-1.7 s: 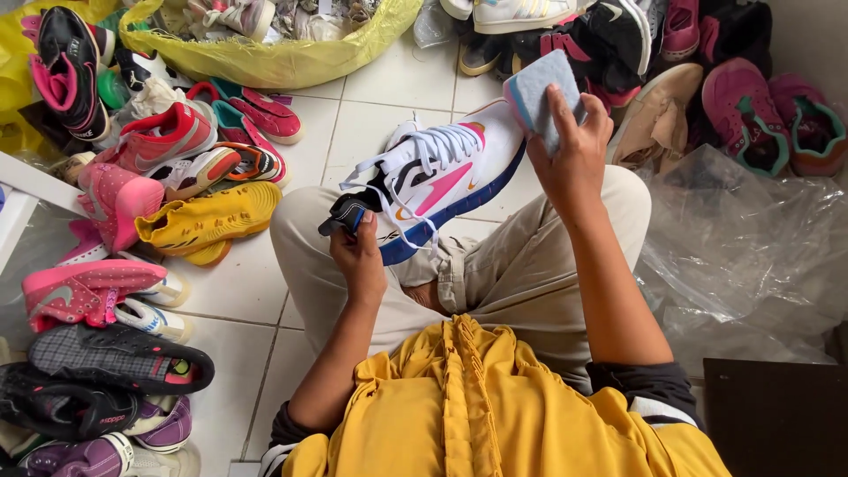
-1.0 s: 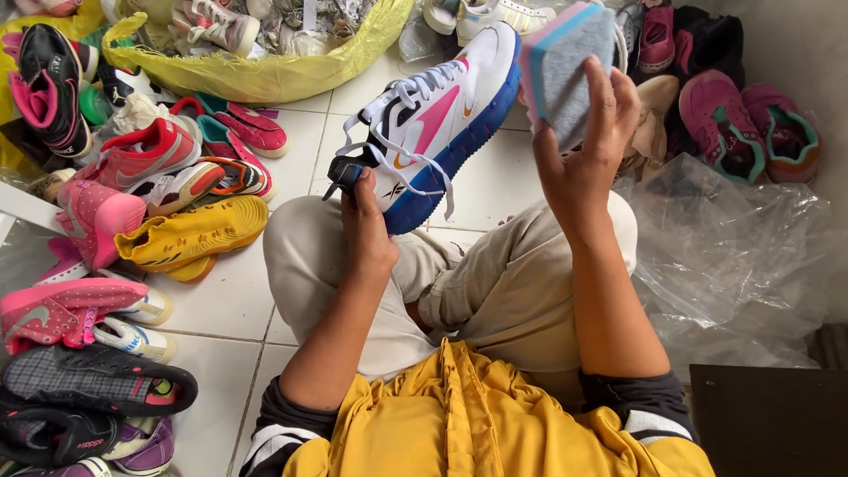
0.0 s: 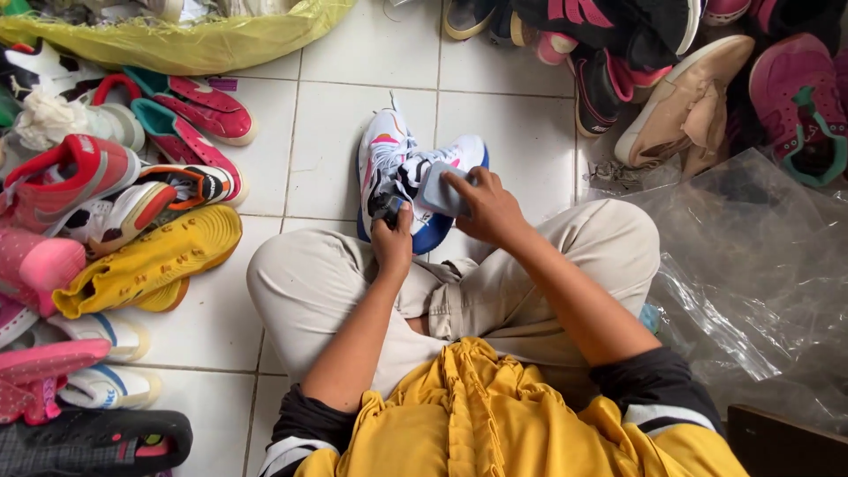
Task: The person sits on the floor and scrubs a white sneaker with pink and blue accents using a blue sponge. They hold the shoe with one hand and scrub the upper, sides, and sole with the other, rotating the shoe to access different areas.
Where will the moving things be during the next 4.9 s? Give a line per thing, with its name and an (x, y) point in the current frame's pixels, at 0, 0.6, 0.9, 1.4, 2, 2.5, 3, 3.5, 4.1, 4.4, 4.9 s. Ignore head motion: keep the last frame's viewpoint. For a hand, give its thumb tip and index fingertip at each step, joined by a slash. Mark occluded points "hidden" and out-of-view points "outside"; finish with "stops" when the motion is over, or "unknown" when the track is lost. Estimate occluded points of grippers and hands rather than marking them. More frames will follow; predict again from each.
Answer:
white sneaker with pink accents and blue sole: (435, 192) (431, 191) (427, 184) (417, 199) (416, 201) (417, 201) (423, 199) (421, 194) (425, 204) (424, 203) (431, 206)
blue and pink sponge: (444, 189) (489, 143) (434, 204) (458, 174) (441, 198) (458, 178) (485, 162) (434, 201) (478, 167) (466, 159) (468, 171)
left hand: (404, 205)/(395, 211) (400, 210)/(392, 223) (390, 203)/(379, 218) (391, 205)/(379, 215) (389, 206)/(378, 215) (388, 206)/(379, 217) (389, 206)/(380, 212) (386, 207)/(378, 218) (393, 208)/(381, 211) (405, 217)/(386, 209) (416, 229)/(396, 210)
right hand: (465, 221)/(445, 174) (486, 168)/(501, 133) (454, 234)/(437, 177) (473, 203)/(467, 153) (453, 231)/(452, 173) (471, 205)/(466, 158) (480, 187)/(502, 151) (451, 229)/(439, 180) (474, 192)/(498, 159) (466, 182)/(485, 150) (471, 192)/(481, 164)

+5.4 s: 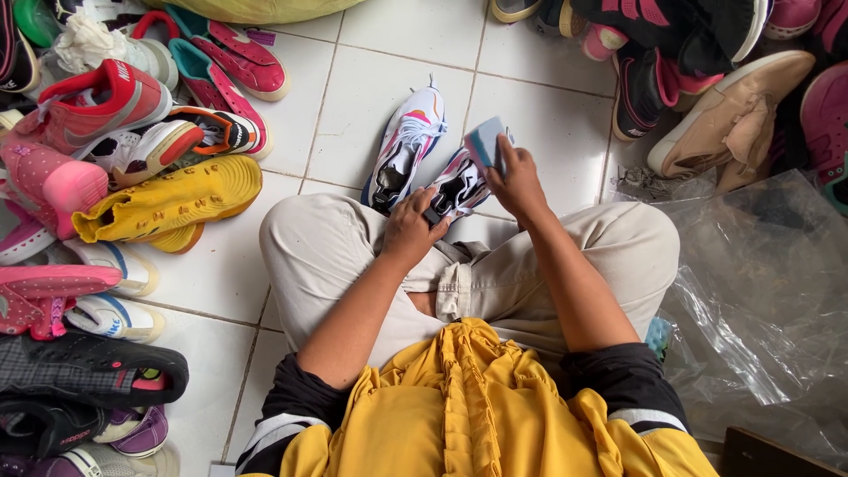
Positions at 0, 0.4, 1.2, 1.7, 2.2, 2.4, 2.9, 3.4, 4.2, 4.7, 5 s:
white sneaker with pink accents and blue sole: (458, 186) (464, 181) (478, 165) stops
white sneaker with pink accents and blue sole: (404, 148) (404, 148) (404, 148) (404, 148) (407, 145) (412, 149) (424, 161) (421, 159) (409, 175) (404, 162) (402, 152)
blue and pink sponge: (488, 144) (503, 148) (515, 136) (512, 139) (467, 153) (473, 153) (449, 168) (446, 167) (450, 165) (434, 168) (375, 177)
left hand: (450, 218)/(433, 188) (453, 225)/(442, 193) (478, 208)/(460, 176) (440, 215)/(444, 178) (401, 195)/(392, 193) (402, 190)/(396, 182) (423, 189)/(406, 163) (425, 207)/(388, 184) (402, 182)/(371, 171) (380, 157)/(371, 171) (374, 175)/(351, 172)
right hand: (488, 169)/(502, 136) (503, 168)/(516, 142) (502, 138)/(536, 128) (499, 153)/(535, 142) (466, 185)/(484, 142) (470, 185)/(494, 146) (451, 196)/(464, 152) (451, 198)/(462, 153) (451, 195)/(466, 150) (429, 198)/(449, 154) (383, 208)/(382, 164)

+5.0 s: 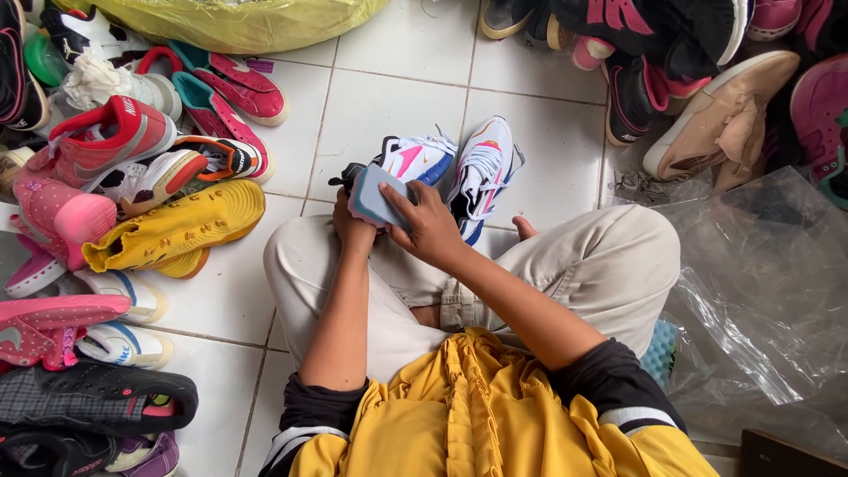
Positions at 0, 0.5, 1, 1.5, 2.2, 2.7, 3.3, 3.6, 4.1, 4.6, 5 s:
white sneaker with pink accents and blue sole: (403, 170) (392, 178) (392, 178) (399, 184) (429, 176) (421, 173) (408, 179) (410, 176) stops
blue and pink sponge: (378, 196) (418, 149) (434, 138) (441, 143) (493, 149) (414, 186) (416, 136) (432, 118) (475, 123) (430, 122) (421, 138)
left hand: (376, 193)/(353, 192) (365, 173)/(364, 189) (366, 174)/(365, 191) (396, 186)/(371, 191) (446, 209)/(442, 205) (430, 210)/(430, 208) (424, 210)/(425, 212) stops
right hand: (387, 226)/(384, 183) (423, 171)/(424, 137) (432, 154)/(442, 131) (442, 153)/(454, 134) (488, 161)/(508, 135) (420, 215)/(419, 174) (422, 156)/(410, 126) (435, 138)/(431, 109) (479, 136)/(477, 116) (441, 148)/(434, 111) (435, 156)/(419, 128)

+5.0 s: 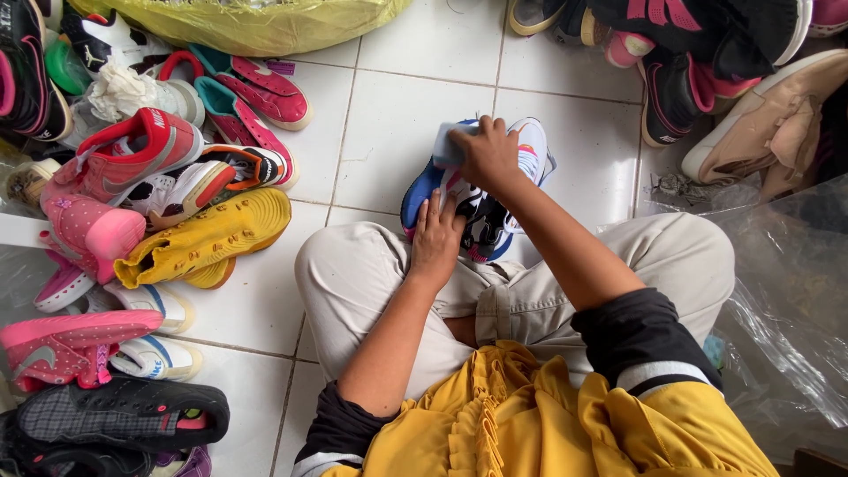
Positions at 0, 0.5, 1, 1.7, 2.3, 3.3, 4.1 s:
white sneaker with pink accents and blue sole: (448, 183) (456, 177) (449, 180) (454, 178) (447, 183) (456, 180) (473, 186)
blue and pink sponge: (453, 144) (509, 122) (455, 171) (532, 129) (501, 177) (518, 136) (517, 152)
left hand: (456, 221)/(458, 219) (461, 219)/(460, 218) (460, 216)/(460, 217) (459, 230)/(453, 209) (426, 189)/(412, 192) (445, 188)/(415, 189) (461, 222)/(433, 195)
right hand: (468, 164)/(451, 134) (516, 137)/(512, 113) (469, 195)/(457, 164) (531, 145)/(550, 119) (500, 204)/(521, 166) (517, 148)/(534, 130) (516, 179)/(532, 137)

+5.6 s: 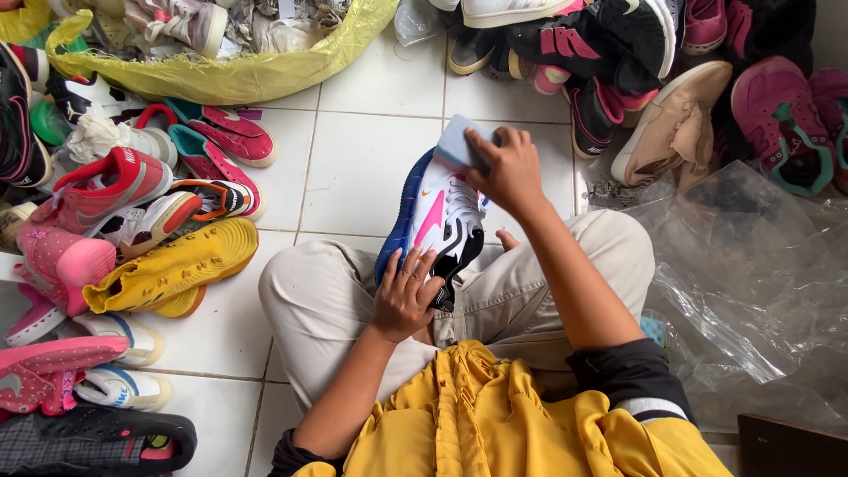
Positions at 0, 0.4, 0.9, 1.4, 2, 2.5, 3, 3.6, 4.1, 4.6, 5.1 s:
white sneaker with pink accents and blue sole: (435, 223) (434, 220) (417, 213) (430, 219) (413, 201) (413, 181) (410, 176) (407, 191) stops
blue and pink sponge: (464, 146) (477, 129) (404, 187) (481, 134) (474, 199) (472, 180) (483, 154) (460, 172) (504, 127) (465, 151) (455, 178)
left hand: (443, 283)/(442, 276) (445, 278)/(443, 274) (437, 279)/(437, 264) (441, 284)/(436, 276) (417, 264)/(411, 262) (414, 244)/(400, 238) (384, 234)/(379, 216) (406, 235)/(390, 196) (417, 203)/(418, 210) (411, 205)/(413, 202) (407, 210)/(409, 211)
right hand: (470, 170)/(469, 133) (479, 160)/(486, 121) (418, 213)/(403, 176) (486, 144)/(495, 121) (483, 209)/(458, 199) (489, 183)/(450, 176) (493, 165)/(466, 156) (470, 183)/(447, 174) (507, 136)/(488, 127) (460, 176)/(488, 143) (455, 198)/(468, 166)

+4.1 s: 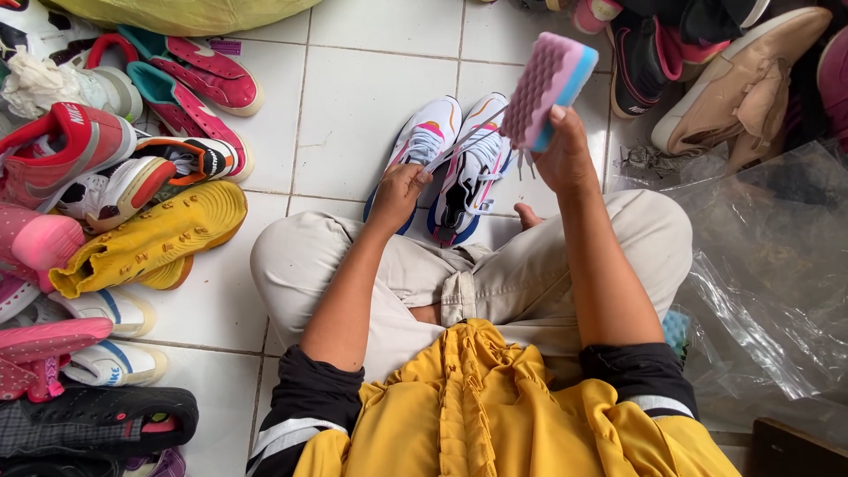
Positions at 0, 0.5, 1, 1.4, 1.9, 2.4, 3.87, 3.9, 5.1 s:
blue and pink sponge: (547, 93) (488, 109) (473, 140) (505, 130) (444, 151) (486, 125) (488, 128) (481, 131) (447, 190)
left hand: (428, 171)/(428, 178) (421, 171)/(423, 166) (416, 176)/(418, 176) (401, 169)/(408, 170) (398, 170)/(405, 176) (368, 152)/(370, 156) (366, 179)/(364, 173) (368, 179)/(364, 173) (429, 201)/(427, 194)
right hand: (551, 105)/(525, 90) (480, 140)/(517, 101) (472, 164)/(490, 127) (502, 154)/(526, 124) (446, 174)/(450, 139) (483, 142)/(501, 118) (481, 139)/(507, 124) (474, 143)/(501, 128) (450, 188)/(446, 193)

